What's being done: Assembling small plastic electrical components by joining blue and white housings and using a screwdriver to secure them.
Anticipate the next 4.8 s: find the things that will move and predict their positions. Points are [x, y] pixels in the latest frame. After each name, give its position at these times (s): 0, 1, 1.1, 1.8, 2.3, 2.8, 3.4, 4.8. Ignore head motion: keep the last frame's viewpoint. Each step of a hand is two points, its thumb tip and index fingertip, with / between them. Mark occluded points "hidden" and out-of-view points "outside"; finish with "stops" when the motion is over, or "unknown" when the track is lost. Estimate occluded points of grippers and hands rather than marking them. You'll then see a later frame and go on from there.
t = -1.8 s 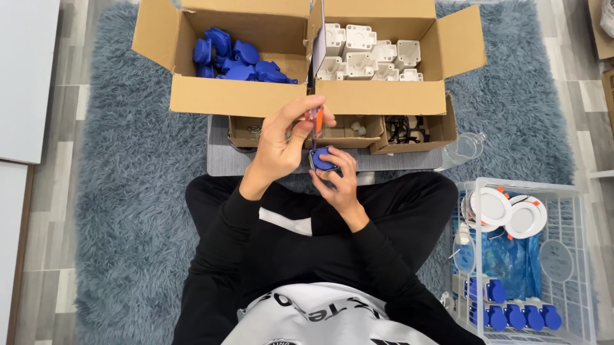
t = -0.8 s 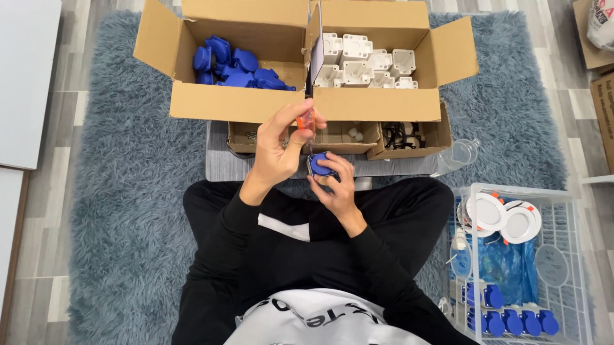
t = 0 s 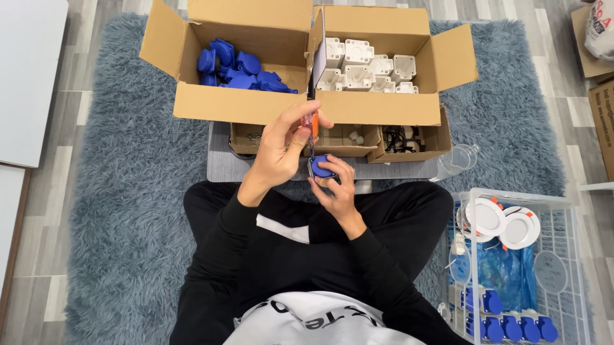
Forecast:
orange-handled screwdriver: [313, 126] [312, 120] [314, 121] [320, 129] [319, 130] [323, 127] [311, 141] [323, 227]
assembled blue and white socket: [321, 167] [320, 168] [320, 168] [321, 168] [321, 167] [321, 167] [323, 168] [340, 210]
left hand: [306, 129]/[318, 101] [317, 127]/[318, 95] [311, 128]/[317, 96] [314, 133]/[323, 106] [306, 132]/[319, 104] [309, 130]/[319, 103] [318, 154]/[297, 112] [309, 212]/[320, 204]
right hand: [309, 176]/[316, 180] [308, 178]/[315, 181] [308, 178]/[314, 181] [308, 179]/[314, 182] [309, 178]/[315, 181] [310, 177]/[316, 181] [311, 178]/[318, 182] [336, 222]/[352, 194]

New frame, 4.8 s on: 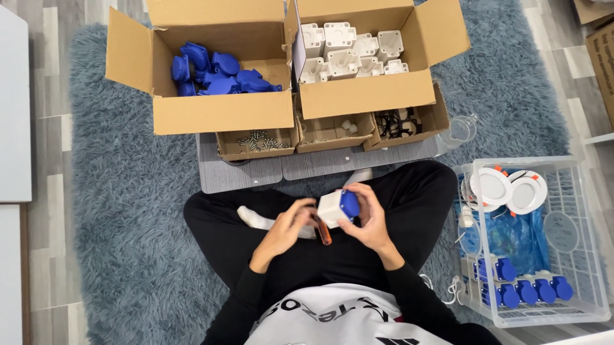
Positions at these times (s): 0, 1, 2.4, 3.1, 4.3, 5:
orange-handled screwdriver: [321, 229] [320, 243] stops
assembled blue and white socket: [338, 207] [316, 224] [317, 222] [323, 218] [318, 220] [318, 221]
left hand: [306, 214]/[316, 202] [299, 212]/[317, 211] [314, 224]/[314, 205] [321, 236]/[311, 199] stops
right hand: [334, 220]/[347, 188] [320, 239]/[319, 208] [319, 240]/[318, 209] [321, 231]/[322, 200] [322, 235]/[320, 205] [325, 223]/[321, 204]

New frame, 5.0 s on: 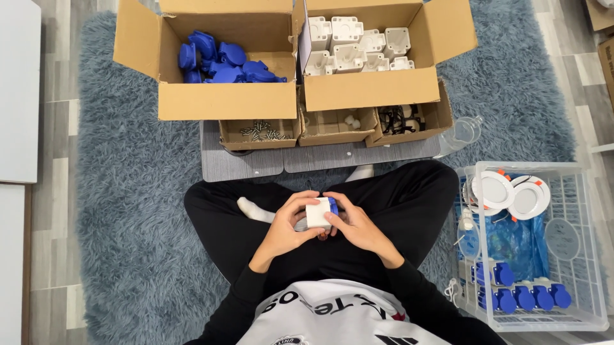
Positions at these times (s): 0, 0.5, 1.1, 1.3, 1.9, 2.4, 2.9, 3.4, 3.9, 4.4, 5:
assembled blue and white socket: [320, 212] [315, 219] [320, 217] [320, 213] [326, 214] [320, 206] [326, 208] [321, 206] [343, 206] [519, 248] [510, 280]
left hand: [324, 231]/[319, 202] [296, 204]/[318, 203] [327, 235]/[322, 201] [319, 219]/[318, 196] [328, 228]/[326, 200] [312, 202]/[316, 185] [325, 232]/[324, 195] [307, 202]/[316, 189] [337, 226]/[336, 203] [342, 216]/[346, 200] [333, 209]/[335, 200]
right hand: [328, 215]/[325, 195] [322, 233]/[317, 212] [330, 218]/[327, 202] [327, 226]/[325, 199] [337, 211]/[327, 197] [322, 222]/[321, 193] [338, 211]/[331, 187] [324, 224]/[327, 188] [340, 211]/[338, 189] [492, 252]/[527, 242] [501, 280]/[509, 268]

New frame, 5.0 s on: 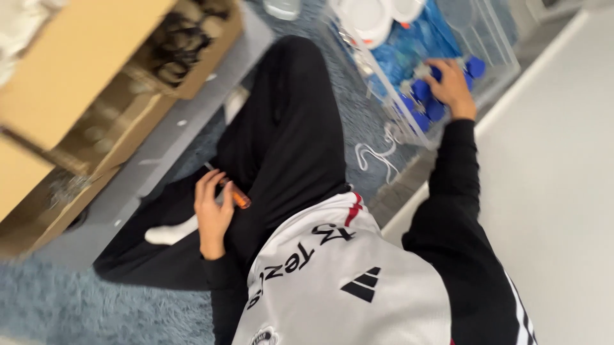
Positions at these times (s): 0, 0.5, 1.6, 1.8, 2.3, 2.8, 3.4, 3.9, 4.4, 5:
assembled blue and white socket: [432, 74] [397, 100] [338, 163] stops
blue socket cover with black terminal block: hidden hidden hidden hidden outside outside outside [8, 200] outside [105, 284]
left hand: [230, 185]/[223, 176] [235, 200]/[228, 194] [209, 236]/[195, 232] [208, 233]/[195, 229] [207, 232]/[193, 228] [177, 253]/[171, 248] [16, 174]/outside [52, 190]/[18, 189] outside [98, 305]/[96, 251]
right hand: [426, 79]/[425, 62] [409, 72]/[421, 64] [350, 146]/[356, 141] [345, 129]/[354, 124] [356, 148]/[365, 135] [295, 124]/[320, 119] [258, 112]/[281, 124] [257, 110]/[279, 123] [257, 108]/[279, 120] [160, 115]/[188, 103]

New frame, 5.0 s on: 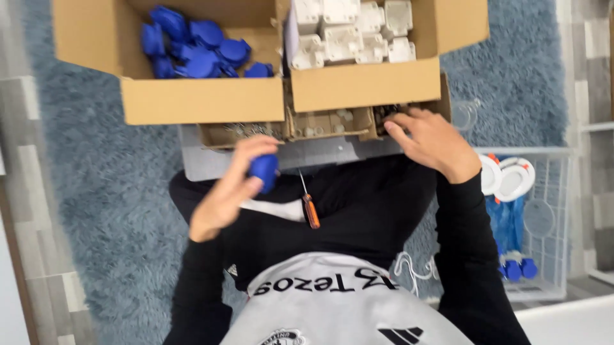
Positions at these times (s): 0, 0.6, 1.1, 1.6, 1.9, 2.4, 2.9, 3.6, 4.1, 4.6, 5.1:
blue socket cover with black terminal block: [263, 172] [300, 182] [303, 175] [301, 169] [300, 169] [296, 146] [296, 146] [299, 150] [300, 155] [295, 145] [290, 143]
black rubber gasket: hidden [392, 129] [399, 129] [403, 131] [350, 167] [304, 177] [301, 150] [299, 149] [301, 155] [296, 145] [291, 143]
left hand: [259, 180]/[277, 148] [307, 196]/[309, 168] [311, 190]/[305, 161] [310, 183]/[304, 155] [310, 184]/[299, 158] [299, 183]/[305, 184] [291, 155]/[295, 157] [290, 155]/[294, 157] [293, 161]/[294, 162] [291, 157]/[287, 155] [297, 157]/[278, 129]
right hand: [390, 122]/[392, 127] [397, 127]/[395, 120] [415, 124]/[407, 120] [425, 131]/[417, 127] [385, 164]/[384, 159] [314, 177]/[310, 180] [313, 151]/[310, 150] [310, 151]/[307, 150] [312, 157]/[309, 156] [312, 148]/[306, 149] [306, 143]/[299, 146]

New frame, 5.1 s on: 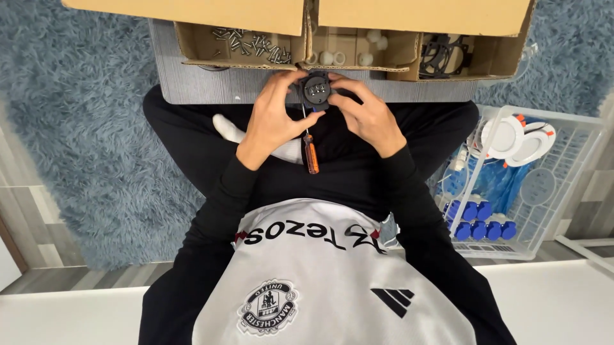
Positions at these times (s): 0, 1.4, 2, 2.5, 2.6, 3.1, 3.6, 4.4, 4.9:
blue socket cover with black terminal block: [316, 92] [321, 103] [333, 106] [339, 131] [340, 131] [340, 129] [334, 123] [328, 123] [323, 123]
black rubber gasket: [316, 92] [320, 101] [332, 107] [338, 131] [339, 131] [340, 128] [333, 122] [328, 122] [322, 123]
left hand: [319, 110]/[304, 71] [319, 117]/[304, 76] [331, 125]/[323, 85] [327, 122]/[329, 115] [327, 123]/[327, 120] [331, 141]/[337, 106] [322, 135]/[332, 103] [332, 144]/[325, 102] [329, 149]/[320, 107]
right hand: [334, 96]/[325, 98] [335, 88]/[333, 83] [348, 93]/[348, 90] [350, 118]/[350, 113] [349, 119]/[350, 114] [354, 117]/[353, 113] [346, 138]/[345, 108] [343, 133]/[341, 104] outside

